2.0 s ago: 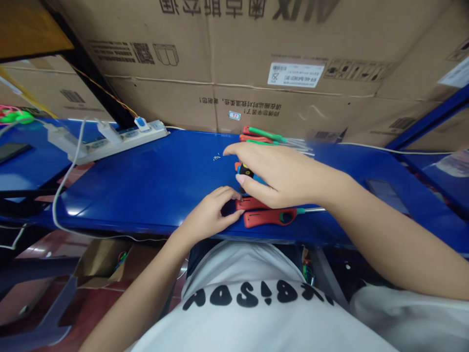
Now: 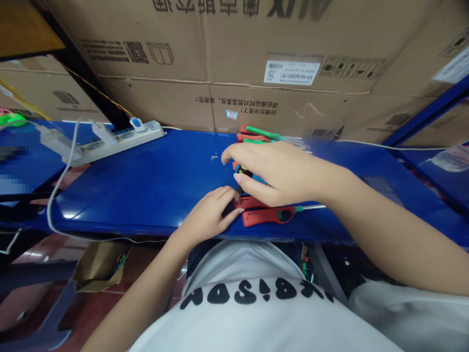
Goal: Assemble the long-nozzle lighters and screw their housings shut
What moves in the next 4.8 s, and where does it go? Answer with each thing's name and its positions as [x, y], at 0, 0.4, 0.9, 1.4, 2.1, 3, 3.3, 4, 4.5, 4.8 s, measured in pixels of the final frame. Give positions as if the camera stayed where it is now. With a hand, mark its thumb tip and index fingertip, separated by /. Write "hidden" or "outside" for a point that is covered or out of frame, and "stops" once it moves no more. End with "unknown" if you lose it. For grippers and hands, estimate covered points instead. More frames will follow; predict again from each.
black and yellow screwdriver: [243, 172] [246, 175] [246, 175] [246, 173] [250, 174] [243, 176] [248, 177] [294, 212] stops
left hand: [242, 209]/[245, 199] [241, 210]/[242, 201] [242, 210]/[242, 200] [243, 210]/[239, 204] [242, 210]/[239, 203] [243, 210]/[241, 200] [242, 209]/[239, 202] [240, 200]/[238, 204] [248, 199]/[236, 203] [242, 202]/[238, 204]
right hand: [235, 177]/[230, 171] [236, 174]/[240, 175] [238, 173]/[237, 173] [240, 169]/[240, 169] [237, 171]/[244, 171] [235, 182]/[225, 166] [238, 184]/[229, 171] [289, 212]/[276, 200] [287, 213]/[274, 205] [287, 214]/[274, 205]

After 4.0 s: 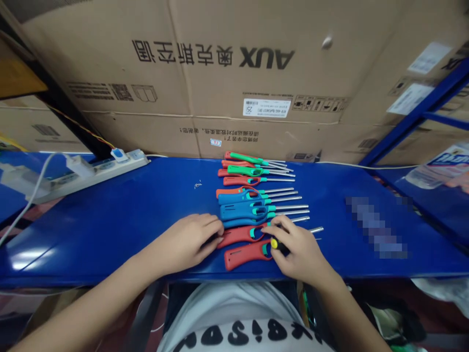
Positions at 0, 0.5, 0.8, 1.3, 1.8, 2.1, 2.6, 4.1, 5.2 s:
black and yellow screwdriver: [280, 246] [277, 248] [276, 247] [276, 246] [276, 247] [277, 247] [279, 250] [257, 145] [232, 187]
red long-nozzle lighter: [254, 253] [254, 253] [254, 253] [254, 253] [254, 253] [254, 253] [256, 256] [240, 152] [245, 156]
red long-nozzle lighter: [245, 235] [249, 232] [248, 231] [249, 232] [250, 232] [249, 232] [252, 235] [239, 149] hidden
left hand: [221, 237]/[219, 241] [231, 234]/[218, 239] [224, 238]/[220, 241] [225, 238]/[221, 239] [227, 220]/[218, 225] [198, 175]/[194, 178] [197, 174]/[197, 177] [224, 215]/[229, 213] [223, 209]/[225, 203]
right hand: [275, 246]/[261, 233] [273, 247]/[260, 238] [273, 248]/[259, 238] [273, 247]/[260, 238] [275, 248]/[262, 234] [275, 248]/[261, 232] [277, 251]/[267, 244] [242, 145]/[251, 153] [218, 183]/[221, 186]

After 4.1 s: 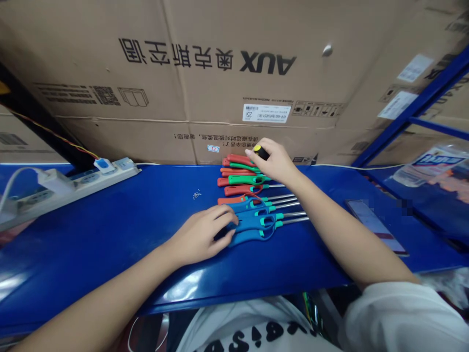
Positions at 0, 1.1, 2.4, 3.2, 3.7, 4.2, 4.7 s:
black and yellow screwdriver: [262, 153] [244, 202] [227, 210] [235, 207] [233, 211] [235, 209] [240, 212]
left hand: [233, 230]/[237, 227] [230, 222]/[231, 215] [235, 245]/[225, 242] [236, 250]/[235, 235] [236, 248]/[229, 239] [233, 247]/[231, 237] [233, 248]/[228, 241]
right hand: [246, 152]/[256, 161] [229, 199]/[231, 201] [227, 219]/[212, 208] [231, 204]/[226, 200] [228, 215]/[219, 207] [230, 207]/[226, 209] [228, 209]/[229, 211]

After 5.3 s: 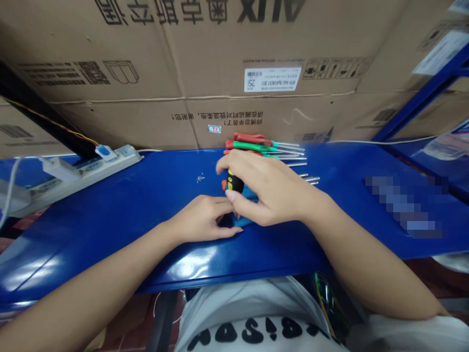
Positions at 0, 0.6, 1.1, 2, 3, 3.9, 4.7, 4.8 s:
black and yellow screwdriver: [234, 185] [242, 188] [243, 189] [240, 187] [251, 190] [246, 184] stops
right hand: [228, 192]/[224, 183] [229, 187]/[236, 188] [227, 188]/[232, 185] [236, 188]/[224, 182] [241, 191]/[229, 184] [243, 183]/[236, 181] [243, 189]/[232, 180] [236, 190]/[234, 182]

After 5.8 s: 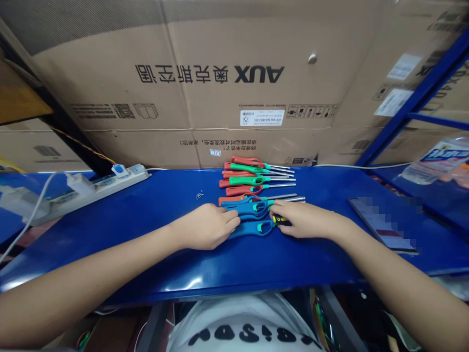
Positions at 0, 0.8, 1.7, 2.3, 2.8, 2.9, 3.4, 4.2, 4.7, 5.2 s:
black and yellow screwdriver: [281, 220] [280, 224] [266, 167] [265, 172] [235, 182] [235, 187] [232, 191] [231, 192] [226, 193] [223, 197]
blue long-nozzle lighter: [254, 228] [252, 232] [244, 172] [245, 179] [220, 181] [220, 181] [220, 181] hidden hidden hidden
blue long-nozzle lighter: [249, 210] [249, 210] [249, 210] [252, 221] [250, 219] [249, 220] [248, 223] [249, 225] [245, 226] [242, 224]
left hand: [234, 229]/[229, 231] [231, 235]/[222, 239] [213, 197]/[211, 190] [233, 232]/[236, 220] [236, 234]/[232, 221] stops
right hand: [282, 226]/[277, 223] [280, 230]/[275, 227] [263, 173]/[260, 170] [263, 177]/[257, 172] [223, 173]/[226, 173] [225, 179]/[227, 179] [220, 190]/[225, 189] [219, 196]/[228, 191] [210, 197]/[217, 196] [214, 200]/[212, 191]

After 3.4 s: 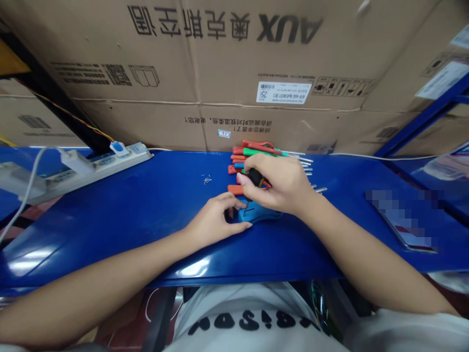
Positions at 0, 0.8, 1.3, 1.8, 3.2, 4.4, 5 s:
black and yellow screwdriver: [253, 180] [252, 181] [246, 182] [242, 187] [252, 184] [252, 182] [257, 189]
right hand: [240, 178]/[245, 177] [239, 185]/[247, 180] [229, 187]/[235, 184] [233, 190]/[229, 178] [238, 186]/[237, 173] [248, 184]/[241, 177] [244, 176]/[243, 174]

